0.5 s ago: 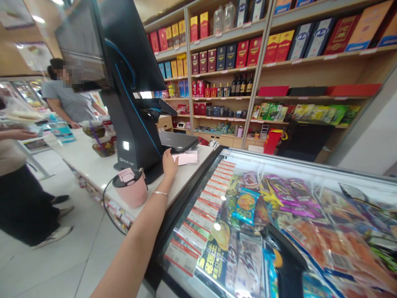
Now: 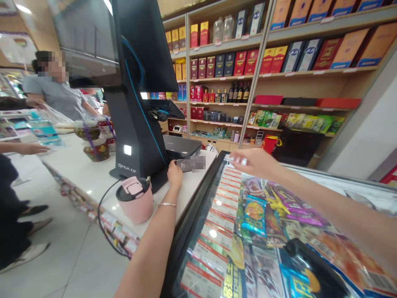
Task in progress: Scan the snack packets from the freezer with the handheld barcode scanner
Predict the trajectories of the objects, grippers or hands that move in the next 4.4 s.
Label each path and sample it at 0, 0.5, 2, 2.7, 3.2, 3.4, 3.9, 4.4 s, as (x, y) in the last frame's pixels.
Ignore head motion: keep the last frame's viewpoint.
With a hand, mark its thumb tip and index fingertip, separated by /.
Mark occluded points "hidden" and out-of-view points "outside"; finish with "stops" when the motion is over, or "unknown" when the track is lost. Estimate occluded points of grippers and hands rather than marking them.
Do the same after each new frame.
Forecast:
black and yellow barcode scanner: (316, 269) (316, 269) (316, 269) (316, 269) (316, 269) (316, 269) (316, 269) (309, 283)
left hand: (176, 166)/(176, 160) (177, 168)/(176, 159) (174, 168)/(176, 160) (170, 166)/(172, 161) (181, 161)/(177, 146) (193, 170)/(187, 152) (245, 270)/(239, 236) (244, 271)/(244, 246)
right hand: (233, 165)/(232, 162) (194, 165)/(201, 160) (197, 165)/(201, 163) (196, 165)/(202, 162) (276, 144)/(285, 145) (395, 190)/(393, 193) outside (311, 292)/(321, 296)

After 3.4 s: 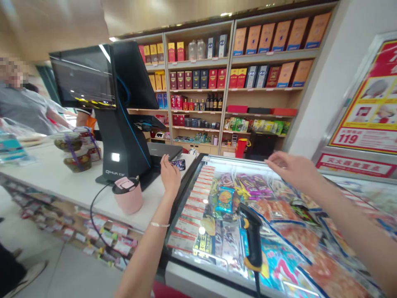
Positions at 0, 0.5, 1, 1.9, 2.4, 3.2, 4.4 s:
black and yellow barcode scanner: (253, 232) (253, 232) (251, 230) (297, 234) (326, 248) (384, 275) (265, 211)
small orange snack packet with blue trim: hidden hidden hidden hidden hidden (274, 207) (226, 171)
left hand: (174, 168)/(169, 155) (211, 227)/(207, 208) (211, 229)/(211, 214) (225, 221)/(227, 211) (279, 221)/(261, 198) (272, 216)/(270, 215) (222, 186)/(224, 182)
right hand: (267, 163)/(270, 165) (265, 241)/(264, 247) (247, 230)/(256, 234) (291, 232)/(295, 233) unknown

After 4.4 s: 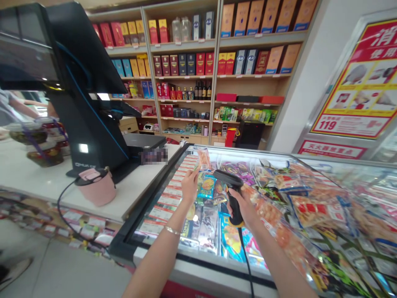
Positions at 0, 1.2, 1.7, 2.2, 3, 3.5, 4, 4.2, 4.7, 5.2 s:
black and yellow barcode scanner: (233, 194) (185, 202) (186, 200) (219, 202) (295, 219) (300, 220) (288, 232) (290, 231) (295, 230) (238, 208)
small orange snack packet with blue trim: (204, 159) (162, 179) (163, 179) (158, 178) stops
clear orange snack packet with blue trim: (249, 195) (249, 195) (249, 195) (249, 195) (249, 195) (243, 192) (232, 175) (232, 175) (229, 175) (154, 191)
left hand: (197, 174)/(200, 169) (147, 193)/(143, 185) (148, 193)/(147, 188) (176, 187)/(170, 176) (242, 199)/(228, 185) (246, 201)/(238, 189) (237, 187)/(232, 170) (237, 187)/(233, 171) (236, 187)/(230, 170) (164, 203)/(151, 184)
right hand: (229, 189)/(229, 195) (186, 195)/(181, 201) (187, 195)/(182, 199) (222, 197)/(216, 200) (291, 213)/(285, 212) (298, 216)/(290, 211) (286, 223)/(277, 231) unknown

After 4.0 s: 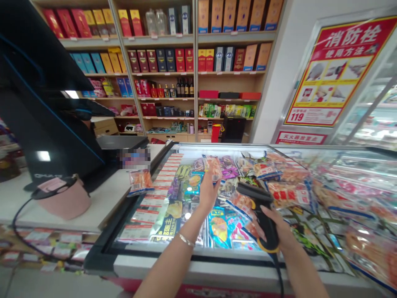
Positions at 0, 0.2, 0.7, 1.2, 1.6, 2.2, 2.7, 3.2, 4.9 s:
black and yellow barcode scanner: (262, 214) (263, 213) (267, 210) (216, 198) (185, 227) (188, 226) (186, 232) (205, 219) (276, 212)
clear orange snack packet with blue trim: (213, 169) (213, 169) (211, 169) (140, 191) (127, 208) (128, 210) (129, 209) (126, 209) (119, 215)
left hand: (219, 179)/(214, 164) (219, 180)/(214, 165) (218, 180)/(212, 164) (145, 205)/(129, 187) (121, 224)/(110, 211) (121, 224)/(110, 212) (120, 225)/(108, 213) (139, 211)/(126, 202) unknown

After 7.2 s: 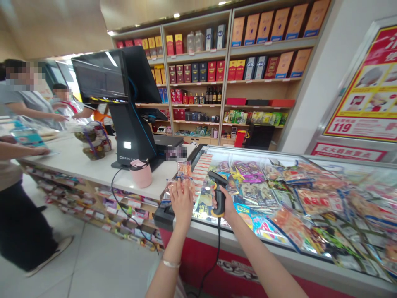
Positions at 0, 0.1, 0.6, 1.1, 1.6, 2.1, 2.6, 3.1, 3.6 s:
black and yellow barcode scanner: (219, 192) (226, 193) (320, 213) (335, 224) (332, 224) (324, 217) (307, 202) (293, 191) (295, 193)
clear orange snack packet with blue edges: (292, 227) (292, 227) (292, 227) (292, 223) (283, 198) (265, 183) (261, 179) (260, 173) (260, 174)
left hand: (189, 191)/(187, 180) (190, 191)/(188, 180) (227, 190)/(224, 177) (296, 230)/(277, 197) (281, 204)/(278, 183) (265, 186)/(257, 169) (260, 183)/(252, 168) (260, 177)/(253, 164) (260, 178)/(253, 165)
right hand: (220, 187)/(215, 191) (228, 188)/(222, 191) (323, 209)/(310, 207) (335, 217)/(325, 224) (332, 217)/(320, 224) (319, 211)/(314, 215) (305, 195)/(298, 199) (293, 187)/(289, 191) (294, 188)/(290, 192)

